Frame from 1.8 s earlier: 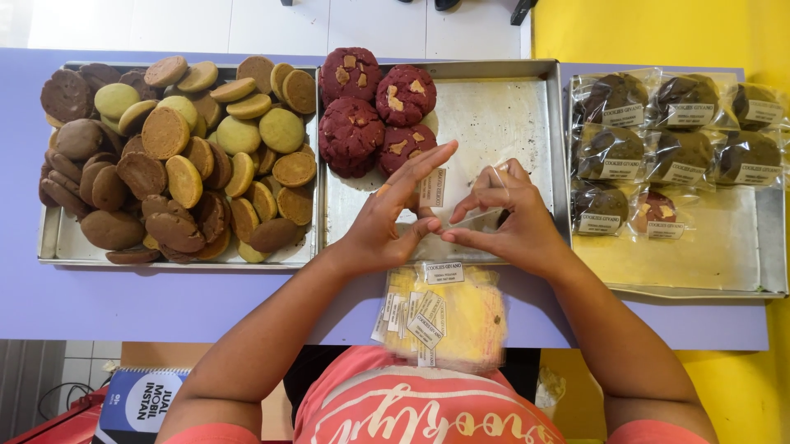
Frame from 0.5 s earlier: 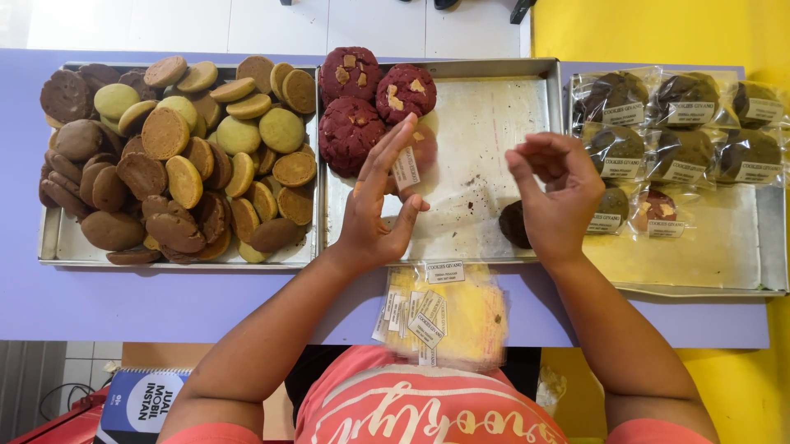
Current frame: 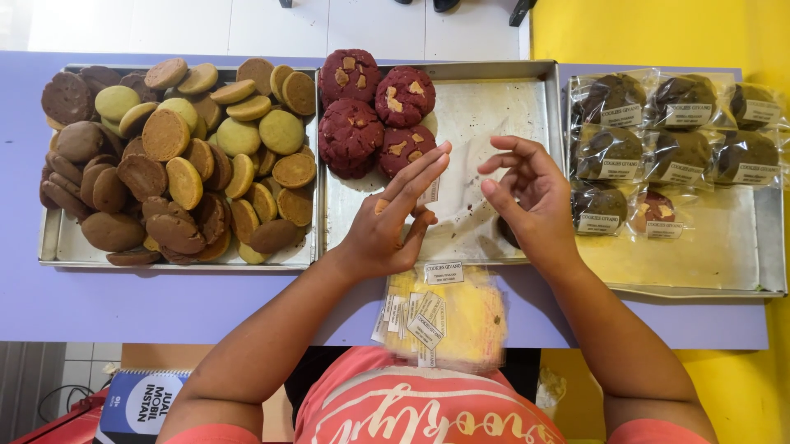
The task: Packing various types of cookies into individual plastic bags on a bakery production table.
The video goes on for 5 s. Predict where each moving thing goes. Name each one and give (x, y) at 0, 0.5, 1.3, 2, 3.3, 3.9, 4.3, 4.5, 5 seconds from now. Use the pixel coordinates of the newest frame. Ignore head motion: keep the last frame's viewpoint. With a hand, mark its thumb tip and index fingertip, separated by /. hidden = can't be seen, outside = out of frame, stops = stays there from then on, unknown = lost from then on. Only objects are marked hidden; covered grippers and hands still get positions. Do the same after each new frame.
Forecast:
red velvet cookie: (351, 132) (351, 132) (351, 132) (351, 132) (345, 137) (422, 90) (546, 100) (544, 123) (521, 142)
clear plastic bag with label: (437, 191) (445, 198) (444, 211) (442, 216) (452, 225) (453, 218) (442, 202) (429, 174) (426, 168)
left hand: (432, 210)/(445, 161) (428, 211)/(447, 154) (443, 210)/(456, 162) (445, 203)/(452, 169) (445, 209)/(456, 197) (443, 208)/(454, 196) (427, 185)/(433, 163) (413, 173)/(415, 148) (401, 165)/(403, 137)
right hand: (484, 183)/(495, 141) (476, 187)/(472, 181) (478, 191)/(452, 184) (464, 209)/(443, 189) (379, 167)/(314, 107) (448, 101)/(408, 62) (539, 116)/(560, 70) (534, 134)/(559, 97) (515, 151)/(540, 129)

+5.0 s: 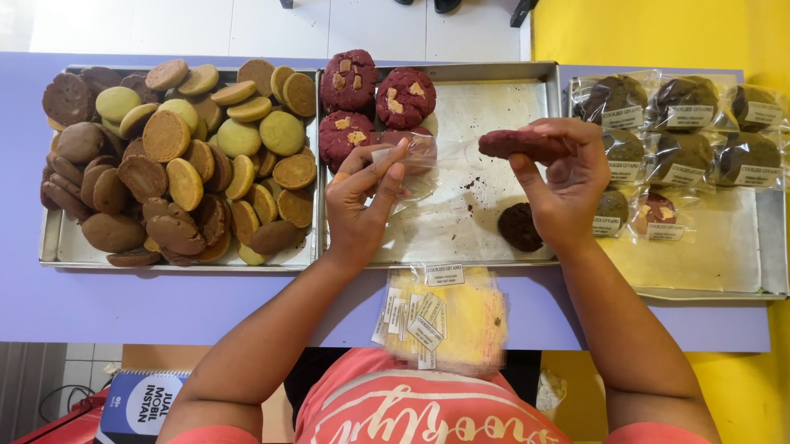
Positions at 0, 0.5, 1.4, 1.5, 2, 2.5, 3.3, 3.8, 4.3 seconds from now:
red velvet cookie: (521, 144) (492, 155) (468, 162) (462, 165) (455, 174) (451, 181) (449, 183) (446, 178) (437, 180)
clear plastic bag with label: (426, 170) (431, 175) (441, 173) (441, 173) (442, 177) (445, 181) stops
left hand: (401, 167)/(403, 140) (411, 174)/(415, 145) (401, 171)/(415, 125) (403, 169)/(407, 116) (402, 177)/(377, 117) (405, 185)/(385, 122) (412, 175)/(404, 116) (402, 175)/(418, 149) (417, 173)/(439, 158)
right hand: (515, 153)/(540, 132) (487, 165)/(502, 140) (486, 164)/(493, 136) (485, 166)/(488, 138) (482, 170)/(479, 145) (473, 176)/(468, 152) (476, 176)/(478, 154) (477, 177)/(479, 151) (489, 172)/(477, 153)

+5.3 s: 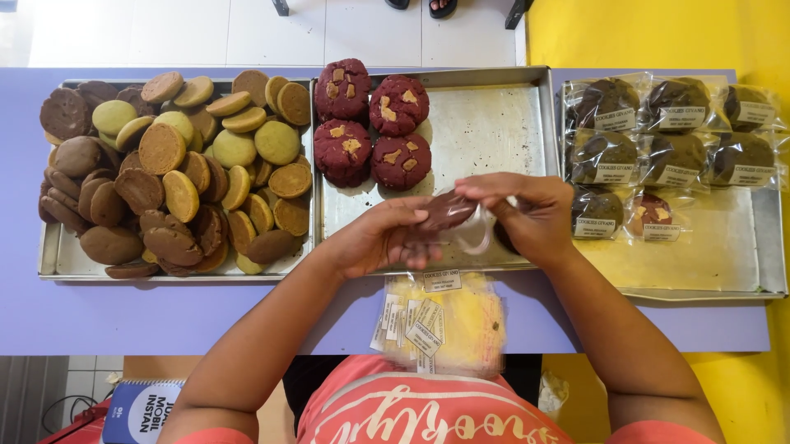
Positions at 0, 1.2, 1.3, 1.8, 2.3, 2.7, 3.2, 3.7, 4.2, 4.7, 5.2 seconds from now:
red velvet cookie: (444, 211) (439, 203) (442, 201) (441, 196) (445, 194) (442, 202) (445, 205) (459, 207) (458, 194) (733, 216) (671, 217)
clear plastic bag with label: (448, 216) (439, 198) (442, 196) (441, 193) (444, 193) (441, 201) (445, 207) (458, 212) (456, 200) (731, 217) (671, 220)
left hand: (421, 211)/(453, 208) (412, 181)/(428, 176) (414, 182)/(425, 175) (410, 185)/(419, 179) (413, 191)/(419, 174) (405, 190)/(421, 181) (409, 186)/(419, 200) (450, 225)/(448, 205) (443, 211)/(439, 199) (437, 213)/(441, 208) (443, 221)/(445, 214)
right hand: (477, 199)/(470, 190) (472, 178)/(500, 149) (475, 176)/(499, 167) (473, 179)/(469, 172) (474, 177)/(477, 166) (469, 178)/(472, 173) (471, 172)/(474, 185) (488, 165)/(490, 179) (452, 203)/(462, 168) (742, 213)/(741, 187) (681, 213)/(699, 204)

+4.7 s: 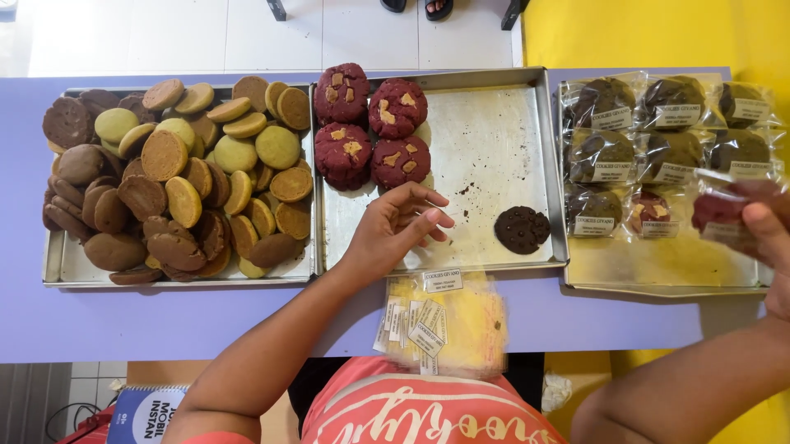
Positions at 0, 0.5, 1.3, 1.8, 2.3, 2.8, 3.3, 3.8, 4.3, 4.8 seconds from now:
red velvet cookie: (731, 210) (670, 213) (662, 213) stops
clear plastic bag with label: (728, 211) (670, 215) (659, 215) stops
clear plastic bag with label: (442, 271) (442, 271) (442, 271) (442, 271) (465, 219) (429, 207) (427, 221) (426, 210) (413, 208) (427, 212)
left hand: (437, 213)/(442, 208) (444, 221)/(446, 214) (443, 226)/(434, 224) (417, 221)/(416, 217) (420, 207)/(400, 157) (440, 212)/(437, 175) (441, 215)/(446, 167) (421, 192)/(437, 184) (423, 191)/(427, 178) (432, 199)/(431, 188)
right hand: (740, 207)/(739, 182) (679, 209)/(697, 199) (686, 193)/(731, 182) (448, 250)/(480, 231) (488, 198)/(526, 182) (447, 218)/(490, 165) (484, 164)/(535, 126) (511, 155)/(484, 148) (507, 179)/(488, 150) (460, 199)/(464, 202)

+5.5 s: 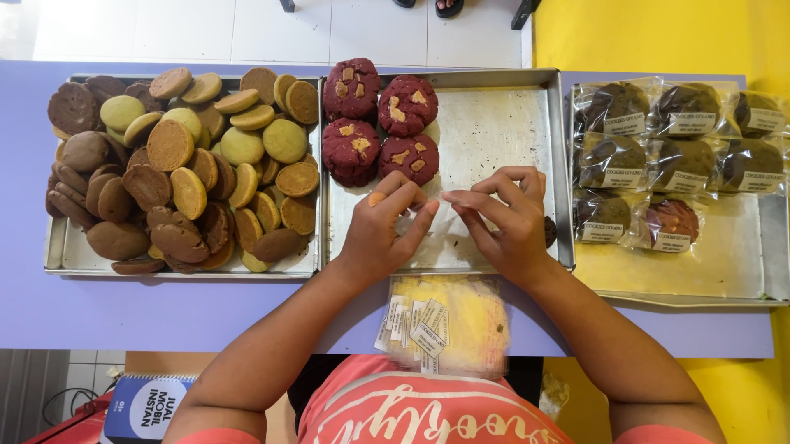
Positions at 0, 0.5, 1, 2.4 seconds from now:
clear plastic bag with label: (438, 218) (439, 218) (444, 204) (422, 187)
left hand: (435, 204)/(427, 210) (438, 204)/(449, 189) (428, 192)/(427, 190) (402, 203)/(419, 140)
right hand: (457, 197)/(448, 197) (458, 204)/(456, 207) (457, 213)/(456, 199) (453, 210)/(421, 200)

